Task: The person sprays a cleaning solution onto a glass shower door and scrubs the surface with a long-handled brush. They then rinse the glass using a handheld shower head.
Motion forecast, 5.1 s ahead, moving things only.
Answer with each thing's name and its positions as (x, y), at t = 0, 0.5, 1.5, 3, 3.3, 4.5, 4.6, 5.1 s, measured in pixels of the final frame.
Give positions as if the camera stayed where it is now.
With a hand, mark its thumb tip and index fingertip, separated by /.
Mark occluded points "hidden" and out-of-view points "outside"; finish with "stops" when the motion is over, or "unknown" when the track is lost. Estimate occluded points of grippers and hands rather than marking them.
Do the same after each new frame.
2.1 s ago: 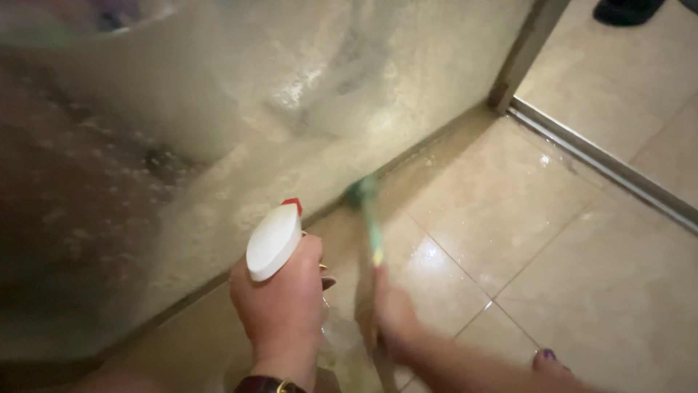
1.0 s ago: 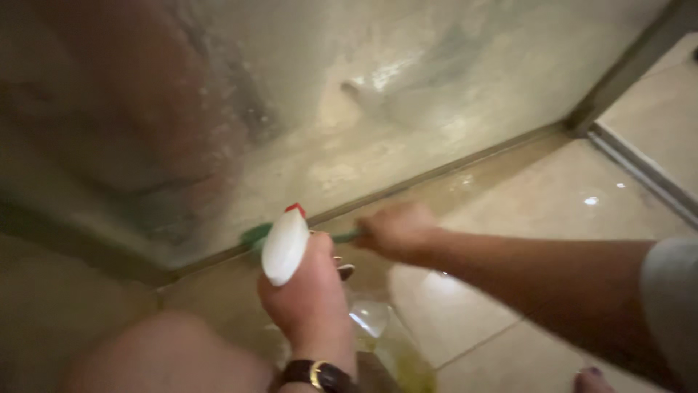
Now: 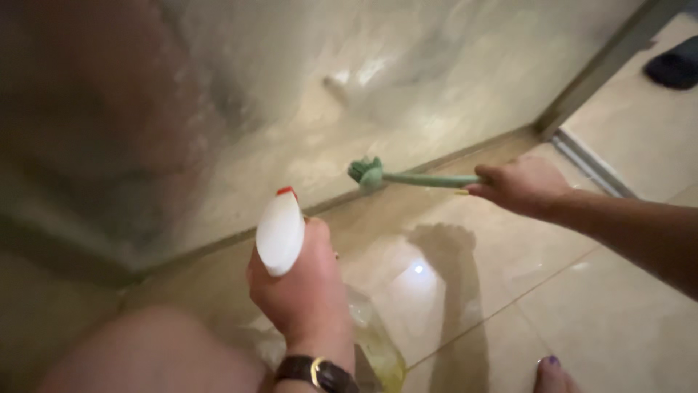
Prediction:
clear spray bottle with white and red trigger head: (344, 303) (402, 259) (448, 196) (465, 197) (452, 198) (248, 263) (235, 273) (168, 289)
green long-handled scrub brush: (453, 181) (457, 160) (447, 117) (439, 168) (433, 163) (383, 91) (338, 146) (282, 224)
left hand: (312, 224)/(311, 227) (394, 181)/(390, 177) (454, 97)/(447, 73) (463, 90)/(461, 89) (448, 85)/(439, 71) (151, 178)/(148, 169) (116, 194)/(111, 183) outside
right hand: (465, 194)/(477, 185) (471, 183)/(474, 206) (461, 144)/(452, 180) (455, 170)/(455, 192) (450, 180)/(455, 171) (402, 144)/(412, 157) (362, 163)/(376, 161) (290, 239)/(325, 227)

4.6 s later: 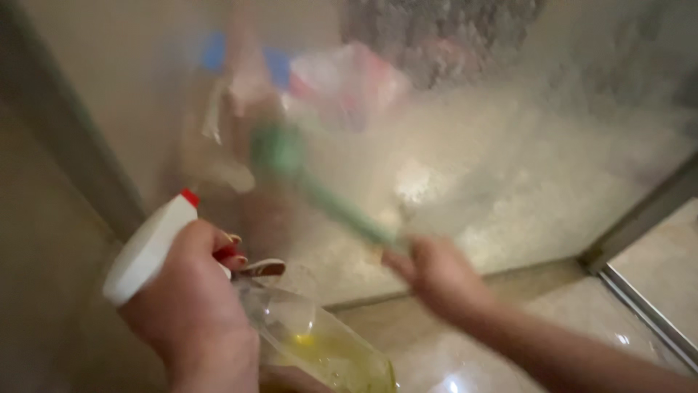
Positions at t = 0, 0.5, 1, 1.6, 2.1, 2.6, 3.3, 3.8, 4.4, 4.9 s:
clear spray bottle with white and red trigger head: (268, 309) (221, 309) (260, 267) (384, 268) (389, 283) (449, 283) (514, 198) outside outside outside
green long-handled scrub brush: (362, 225) (305, 280) (326, 101) (444, 241) (445, 214) (523, 191) (582, 56) (541, 78) (634, 60) (689, 2)
left hand: (209, 234)/(207, 226) (139, 225)/(133, 229) (193, 166)/(182, 161) (348, 174)/(328, 157) (369, 212)/(360, 206) (444, 222)/(439, 215) (539, 115)/(537, 109) outside outside outside
right hand: (379, 242)/(391, 242) (309, 294)/(339, 290) (374, 154)/(397, 171) (453, 242)/(469, 233) (469, 234)/(482, 226) (519, 233)/(508, 259) (538, 144)/(539, 157) (564, 102)/(552, 130) (642, 102)/(607, 152) outside/(664, 107)

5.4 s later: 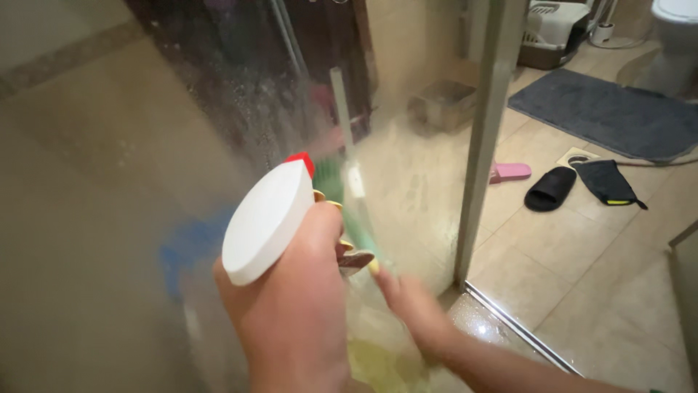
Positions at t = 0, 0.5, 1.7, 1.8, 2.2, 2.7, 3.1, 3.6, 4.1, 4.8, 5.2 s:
clear spray bottle with white and red trigger head: (347, 297) (372, 280) (405, 200) (410, 193) (381, 183) (321, 214) (250, 270) (134, 302) (42, 299) outside outside
green long-handled scrub brush: (365, 246) (388, 252) (500, 152) (472, 197) (451, 176) (431, 186) (322, 116) (227, 108) (220, 126) outside outside
left hand: (321, 210)/(327, 199) (350, 192)/(358, 187) (403, 85)/(401, 81) (405, 66)/(404, 69) (364, 52)/(361, 46) (293, 67)/(298, 69) (192, 122)/(200, 116) (17, 154)/(39, 154) outside outside unknown
right hand: (376, 255)/(375, 283) (398, 268)/(402, 304) (520, 113)/(492, 177) (489, 178)/(470, 242) (463, 154)/(443, 215) (432, 141)/(425, 201) (323, 82)/(330, 155) (210, 87)/(244, 157) (225, 153)/(270, 183) outside/(76, 14) outside/(196, 26)

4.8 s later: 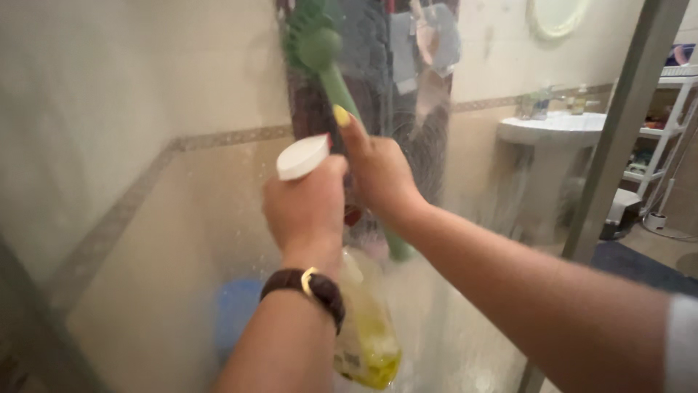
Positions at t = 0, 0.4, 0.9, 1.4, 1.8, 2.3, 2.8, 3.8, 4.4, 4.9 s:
clear spray bottle with white and red trigger head: (351, 267) (318, 282) (323, 280) (282, 287) (282, 299) (290, 305) (263, 315) (196, 322) (153, 323) (137, 336)
green long-handled scrub brush: (351, 126) (423, 150) (348, 189) (373, 182) (387, 187) (386, 159) (295, 141) (200, 143) (239, 306) (190, 282)
left hand: (333, 163)/(329, 164) (299, 169)/(297, 173) (298, 159)/(296, 159) (250, 168)/(248, 170) (243, 171)/(239, 170) (258, 176)/(257, 176) (218, 176)/(218, 175) (135, 193)/(137, 181) (83, 198)/(95, 200) (63, 224)/(76, 217)
right hand: (358, 142)/(357, 174) (403, 165)/(399, 185) (335, 170)/(356, 218) (358, 150)/(364, 193) (373, 159)/(376, 191) (380, 140)/(379, 179) (284, 130)/(290, 165) (201, 154)/(223, 181) (218, 282)/(243, 285) (170, 260)/(202, 271)

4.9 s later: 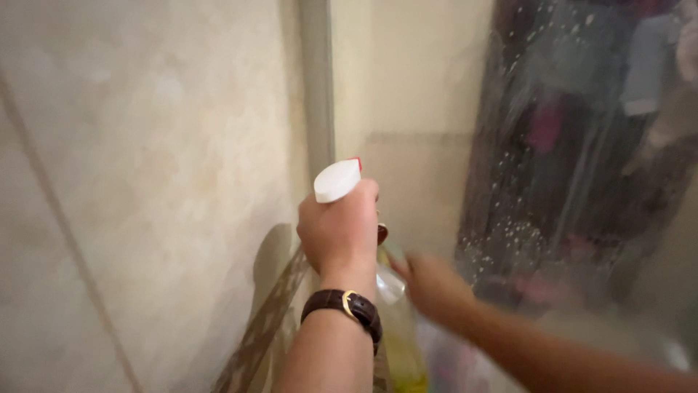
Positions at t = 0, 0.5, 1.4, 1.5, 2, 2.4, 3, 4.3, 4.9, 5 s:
clear spray bottle with white and red trigger head: (385, 282) (396, 278) (431, 270) (448, 266) (560, 298) outside outside outside outside outside
green long-handled scrub brush: (394, 253) (402, 239) (497, 180) (565, 172) outside outside outside outside outside outside
left hand: (364, 191)/(363, 186) (377, 181)/(378, 181) (413, 171)/(405, 168) (435, 169)/(427, 171) (568, 196)/(558, 196) outside outside outside outside outside
right hand: (387, 232)/(402, 248) (387, 214)/(394, 230) (503, 172)/(498, 194) (572, 162)/(558, 185) (697, 216)/(672, 239) outside outside outside outside outside

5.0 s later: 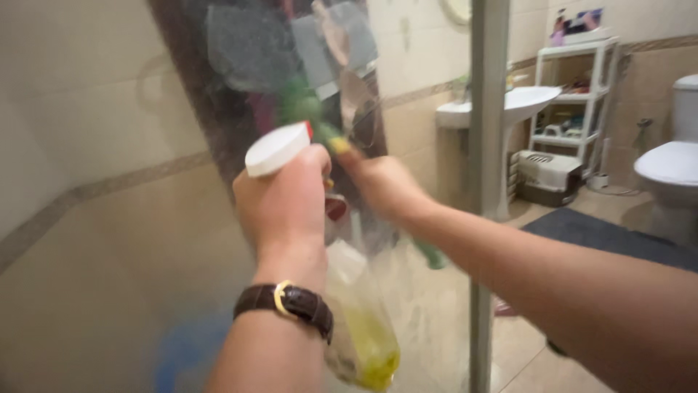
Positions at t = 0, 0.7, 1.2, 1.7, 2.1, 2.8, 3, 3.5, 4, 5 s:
clear spray bottle with white and red trigger head: (338, 260) (295, 299) (386, 298) (430, 317) (418, 333) (399, 340) (391, 347) (363, 350) outside outside
green long-handled scrub brush: (354, 164) (387, 133) (424, 192) (428, 274) (443, 255) (452, 297) (427, 340) (414, 361) (455, 298) outside
left hand: (317, 157)/(314, 150) (271, 193)/(268, 194) (370, 210)/(366, 208) (414, 241)/(410, 237) (404, 263)/(402, 260) (397, 278)/(399, 275) (398, 290)/(402, 289) (380, 298)/(386, 304) (437, 385)/(457, 381) outside
right hand: (366, 130)/(378, 169) (377, 108)/(370, 146) (438, 163)/(428, 204) (438, 245)/(429, 280) (450, 227)/(436, 258) (451, 253)/(445, 293) (432, 284)/(419, 323) (426, 304)/(415, 342) (469, 263)/(454, 286) outside

